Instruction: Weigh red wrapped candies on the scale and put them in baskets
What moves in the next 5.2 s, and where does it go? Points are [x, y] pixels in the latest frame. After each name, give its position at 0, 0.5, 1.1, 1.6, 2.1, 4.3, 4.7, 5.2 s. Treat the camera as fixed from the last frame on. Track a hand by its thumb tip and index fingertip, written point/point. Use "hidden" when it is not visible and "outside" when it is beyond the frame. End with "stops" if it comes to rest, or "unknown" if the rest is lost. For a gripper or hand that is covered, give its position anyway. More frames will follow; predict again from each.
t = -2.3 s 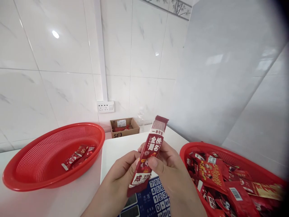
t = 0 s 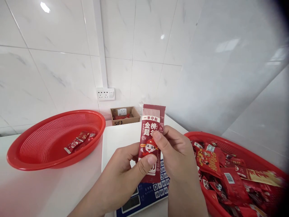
long dark red candy bar with cartoon face: [150, 145] [154, 141] [151, 136] [133, 139] [131, 136] hidden [122, 145] [122, 145]
red double-happiness candy with white ends: hidden hidden hidden hidden hidden hidden [175, 166] [142, 145]
left hand: [158, 155]/[160, 161] [158, 155]/[160, 162] [153, 148]/[153, 152] [129, 136]/[132, 128] [126, 128]/[122, 118] [143, 150]/[140, 142] [187, 198]/[168, 142] [155, 155]/[144, 127]
right hand: [151, 130]/[150, 140] [151, 132]/[144, 131] [149, 127]/[144, 125] [140, 129]/[138, 118] [126, 145]/[126, 148] [235, 170]/[240, 175] [175, 145]/[174, 151] [144, 140]/[144, 140]

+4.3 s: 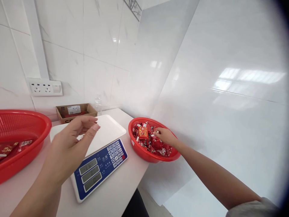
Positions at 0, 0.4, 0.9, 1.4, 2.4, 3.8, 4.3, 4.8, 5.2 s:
red double-happiness candy with white ends: hidden [122, 133] [100, 124] [89, 116] [91, 120] [94, 116] [97, 118] [99, 123] [96, 121]
shiny red candy with round white label: hidden hidden [108, 128] [100, 120] [108, 132] [109, 133] [109, 134] [110, 135] [108, 133]
left hand: [101, 126]/[99, 124] [126, 143]/[118, 121] [109, 126]/[101, 113] [91, 117]/[91, 113] [87, 115]/[93, 114] [90, 115]/[86, 110] [93, 117]/[96, 121] [96, 117]/[97, 123] [93, 118]/[97, 123]
right hand: [152, 132]/[154, 134] [121, 120]/[122, 127] [101, 116]/[101, 120] [92, 120]/[90, 112] [105, 111]/[101, 116] [102, 119]/[96, 117] [104, 112]/[101, 124] [104, 114]/[108, 128] [103, 113]/[100, 120]

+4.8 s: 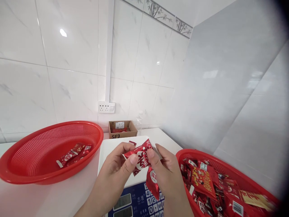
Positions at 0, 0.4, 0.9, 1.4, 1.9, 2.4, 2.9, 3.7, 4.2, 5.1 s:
red double-happiness candy with white ends: [140, 156] [138, 154] [137, 153] [135, 149] [142, 155] [139, 162] [140, 160] [141, 159] [138, 153] [142, 162]
shiny red candy with round white label: [153, 180] [151, 180] [151, 179] [151, 179] [153, 178] [152, 182] [154, 183] [153, 182] [156, 182] [158, 188]
left hand: [138, 150]/[138, 156] [135, 149]/[138, 155] [138, 151]/[141, 151] [136, 147]/[137, 145] [136, 148]/[135, 154] [132, 147]/[131, 164] [136, 148]/[138, 166] [138, 150]/[137, 170] [134, 146]/[137, 153] [146, 165]/[146, 155]
right hand: [147, 146]/[150, 164] [147, 146]/[142, 152] [144, 146]/[140, 150] [139, 149]/[137, 153] [148, 145]/[145, 154] [145, 149]/[148, 163] [151, 146]/[148, 158] [153, 145]/[148, 153] [149, 147]/[153, 167] [146, 166]/[146, 155]

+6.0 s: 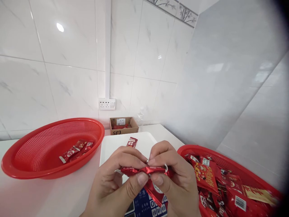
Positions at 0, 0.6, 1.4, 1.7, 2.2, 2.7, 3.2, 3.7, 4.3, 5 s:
red double-happiness candy with white ends: [144, 171] [142, 166] [139, 155] [139, 156] [145, 139] hidden hidden hidden hidden [148, 145]
shiny red candy with round white label: [155, 189] [153, 189] [155, 188] [155, 189] [158, 167] [144, 151] [141, 150] [142, 156] [146, 156] [153, 164]
left hand: [145, 172]/[148, 173] [137, 159]/[141, 159] [133, 146]/[132, 153] [136, 147]/[132, 153] [114, 137]/[111, 130] [147, 156]/[143, 143] [141, 148]/[140, 142] [135, 151]/[133, 143] [133, 148]/[134, 168] [147, 160]/[147, 167]
right hand: [151, 174]/[148, 166] [152, 161]/[151, 164] [147, 150]/[140, 157] [145, 149]/[138, 157] [150, 136]/[156, 152] [159, 135]/[152, 132] [151, 141]/[148, 152] [150, 149]/[152, 163] [154, 175]/[149, 143] [151, 162]/[142, 160]

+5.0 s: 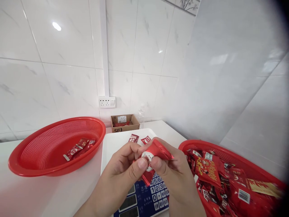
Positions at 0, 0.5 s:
shiny red candy with round white label: [151, 160] [148, 152]
left hand: [145, 156]/[146, 162] [147, 153]/[143, 154]
right hand: [149, 158]/[140, 156] [150, 146]/[141, 149]

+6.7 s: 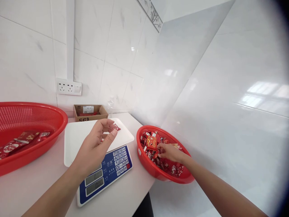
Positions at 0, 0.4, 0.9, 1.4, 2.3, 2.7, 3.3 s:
small orange-red candy: hidden hidden hidden [120, 135] [107, 124] [110, 130] [109, 129]
dark red candy with bold white characters: hidden hidden hidden [131, 131] [122, 113] [119, 118] [118, 117]
left hand: [115, 128]/[114, 126] [116, 129]/[114, 126] [120, 132]/[119, 129] [125, 136]/[128, 133] [101, 122]/[100, 118] [114, 129]/[111, 122] [114, 129]/[113, 126]
right hand: [159, 155]/[156, 151] [150, 162]/[146, 148] [163, 149]/[155, 141] [130, 137]/[132, 121] [123, 121]/[115, 120] [118, 123]/[115, 130] [117, 124]/[113, 130]

